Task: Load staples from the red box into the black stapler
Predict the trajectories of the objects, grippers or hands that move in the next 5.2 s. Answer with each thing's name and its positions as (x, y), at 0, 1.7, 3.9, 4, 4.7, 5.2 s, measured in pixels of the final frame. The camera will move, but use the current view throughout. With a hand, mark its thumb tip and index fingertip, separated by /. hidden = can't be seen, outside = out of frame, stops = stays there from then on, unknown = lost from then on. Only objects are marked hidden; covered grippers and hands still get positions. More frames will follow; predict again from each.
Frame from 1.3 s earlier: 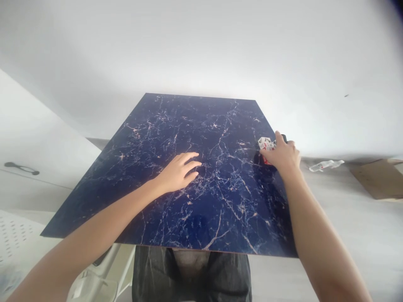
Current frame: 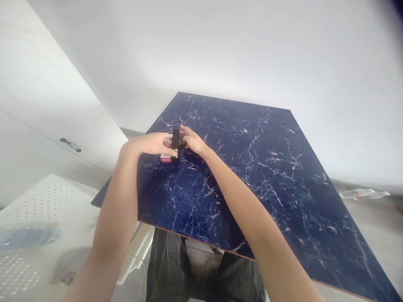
red and white staple box: (166, 154) hidden (161, 137) (171, 134) (180, 146) (186, 153)
red and white staple box: (166, 160) (163, 152) stops
silver strip of staples: hidden (195, 137) hidden hidden hidden (196, 146)
left hand: (175, 153)/(177, 144) (175, 155)/(170, 153) (164, 141)/(160, 137) (172, 140)/(171, 130) (205, 156)/(204, 149) (236, 203)/(240, 174)
right hand: (184, 138)/(179, 127) (198, 135)/(194, 134) (196, 148)/(190, 146) (194, 152)/(189, 149) (234, 171)/(226, 164) (228, 199)/(229, 164)

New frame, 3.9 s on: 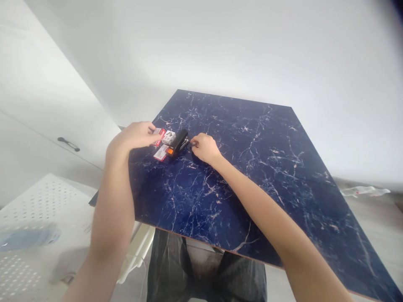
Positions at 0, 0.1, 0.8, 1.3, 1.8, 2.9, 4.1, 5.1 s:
black stapler with orange button: (178, 143) (178, 143) (178, 143) (178, 143) (178, 143) (178, 143) hidden (217, 175)
red and white staple box: (159, 136) (169, 132) (178, 144) (185, 152) (185, 152) (185, 152) (185, 152) (216, 191)
small white printed box: (169, 137) (169, 137) (169, 137) (169, 137) (169, 137) (169, 137) hidden (213, 166)
silver strip of staples: hidden hidden hidden (195, 144) (195, 144) (195, 144) (195, 144) (233, 184)
left hand: (163, 139)/(159, 136) (170, 139)/(169, 129) (204, 154)/(204, 148) (237, 202)/(241, 172) (226, 192)/(229, 168) (227, 187)/(229, 169) unknown
right hand: (195, 146)/(189, 145) (194, 150)/(188, 147) (234, 170)/(226, 163) (228, 198)/(229, 163) (221, 197)/(225, 166) (223, 192)/(225, 165) (237, 175)/(238, 154) (239, 175)/(233, 160)

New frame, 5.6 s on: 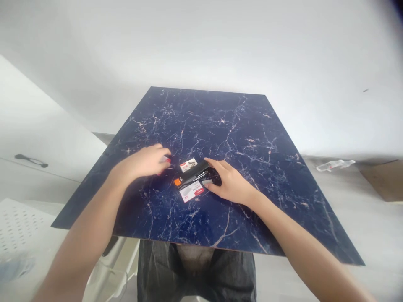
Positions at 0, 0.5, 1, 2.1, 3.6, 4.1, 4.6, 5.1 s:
red and white staple box: (167, 159) (183, 170) (188, 155) stops
small white printed box: (188, 165) (203, 160) (206, 158) stops
silver strip of staples: (207, 182) (207, 182) (207, 182) (204, 182) (219, 170) (221, 169) (219, 169) (217, 168)
left hand: (169, 162)/(170, 156) (190, 184)/(192, 167) (185, 171)/(187, 163) (183, 174)/(181, 169) (183, 173)/(183, 168) (179, 177)/(182, 167) (177, 177)/(184, 170) (177, 179)/(185, 172)
right hand: (209, 183)/(203, 160) (213, 178)/(212, 172) (213, 177)/(215, 177) (210, 185)/(205, 186) (225, 171)/(219, 175) (235, 166)/(230, 166) (229, 170)/(225, 172) (228, 174)/(223, 171)

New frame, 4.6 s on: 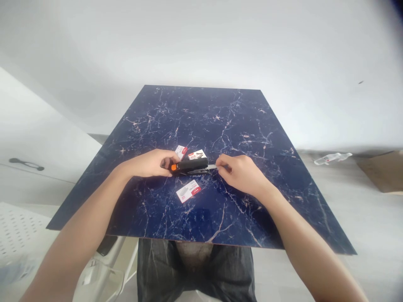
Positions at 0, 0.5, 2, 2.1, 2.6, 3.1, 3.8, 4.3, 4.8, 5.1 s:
black stapler with orange button: (191, 166) (189, 167) (197, 158) (204, 158) (207, 160) (208, 168) stops
red and white staple box: (188, 191) (188, 191) (188, 191) (188, 191) (190, 186) (197, 189) stops
red and white staple box: (181, 152) (181, 152) (181, 152) (181, 152) (181, 152) (179, 155) (197, 178) stops
left hand: (171, 175)/(178, 168) (171, 177)/(179, 170) (188, 177)/(185, 171) (196, 176)/(195, 171) (191, 199)/(199, 181) (185, 162)/(190, 151) (196, 191)/(199, 175) (199, 187)/(198, 174) (187, 160)/(196, 153) (191, 169)/(200, 157)
right hand: (223, 167)/(219, 169) (221, 171)/(216, 167) (208, 172)/(208, 164) (206, 167)/(209, 159) (207, 174)/(209, 153) (205, 171)/(207, 156) (205, 171)/(206, 159) stops

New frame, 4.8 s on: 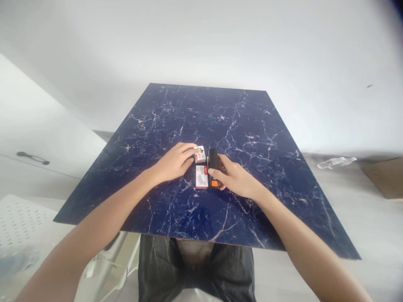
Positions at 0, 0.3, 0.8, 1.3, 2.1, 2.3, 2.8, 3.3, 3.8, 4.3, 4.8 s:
black stapler with orange button: (213, 168) (214, 167) (214, 167) (223, 158) (301, 136) (303, 131) (303, 144) stops
red and white staple box: (201, 188) (201, 188) (201, 188) (212, 181) (282, 152) (283, 154) (286, 158) stops
red and white staple box: (201, 175) (201, 175) (202, 176) (211, 169) (284, 144) (285, 145) (286, 150) stops
small white printed box: (200, 154) (201, 157) (202, 156) (211, 152) (282, 133) (283, 136) (280, 137) stops
left hand: (192, 159)/(201, 152) (196, 168)/(205, 156) (195, 190)/(205, 162) (206, 183)/(214, 157) (281, 157)/(285, 134) (268, 150)/(267, 133) (213, 172)/(217, 168) (206, 188)/(218, 167) (210, 175)/(215, 168) stops
right hand: (209, 170)/(210, 160) (210, 169)/(210, 158) (210, 170)/(210, 158) (222, 168)/(220, 158) (294, 146)/(299, 142) (284, 140)/(301, 128) (206, 179)/(204, 156) (204, 194)/(202, 157) (206, 182)/(202, 157) stops

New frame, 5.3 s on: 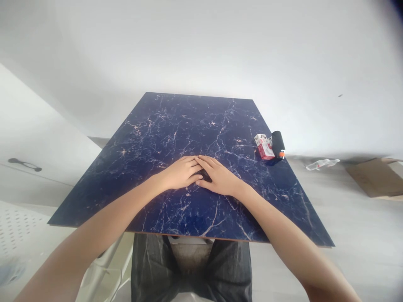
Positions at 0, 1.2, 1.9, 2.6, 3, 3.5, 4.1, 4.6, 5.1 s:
black stapler with orange button: (278, 145) (227, 135) (138, 145) (143, 146) (142, 147) (145, 146) (151, 142) (145, 146) (146, 147)
red and white staple box: (266, 158) (216, 154) hidden hidden (118, 155) stops
red and white staple box: (266, 151) (217, 145) (129, 148) (127, 151) (130, 150) (127, 139) (160, 160) stops
small white printed box: (261, 140) (216, 134) (134, 138) stops
silver strip of staples: hidden hidden hidden (157, 138) (158, 133) (160, 127) (163, 143) stops
left hand: (201, 176)/(207, 169) (183, 147)/(189, 141) (137, 156)/(139, 138) (137, 158)/(138, 153) (131, 151)/(132, 147) (129, 142)/(129, 138) (151, 151)/(149, 145) (136, 161)/(141, 155) (134, 160)/(139, 148)
right hand: (197, 182)/(194, 158) (223, 141)/(229, 137) (154, 138)/(150, 132) (163, 135)/(157, 136) (167, 140)/(158, 142) (165, 129)/(164, 127) (167, 135)/(165, 130) (161, 143)/(154, 138) (178, 152)/(173, 146)

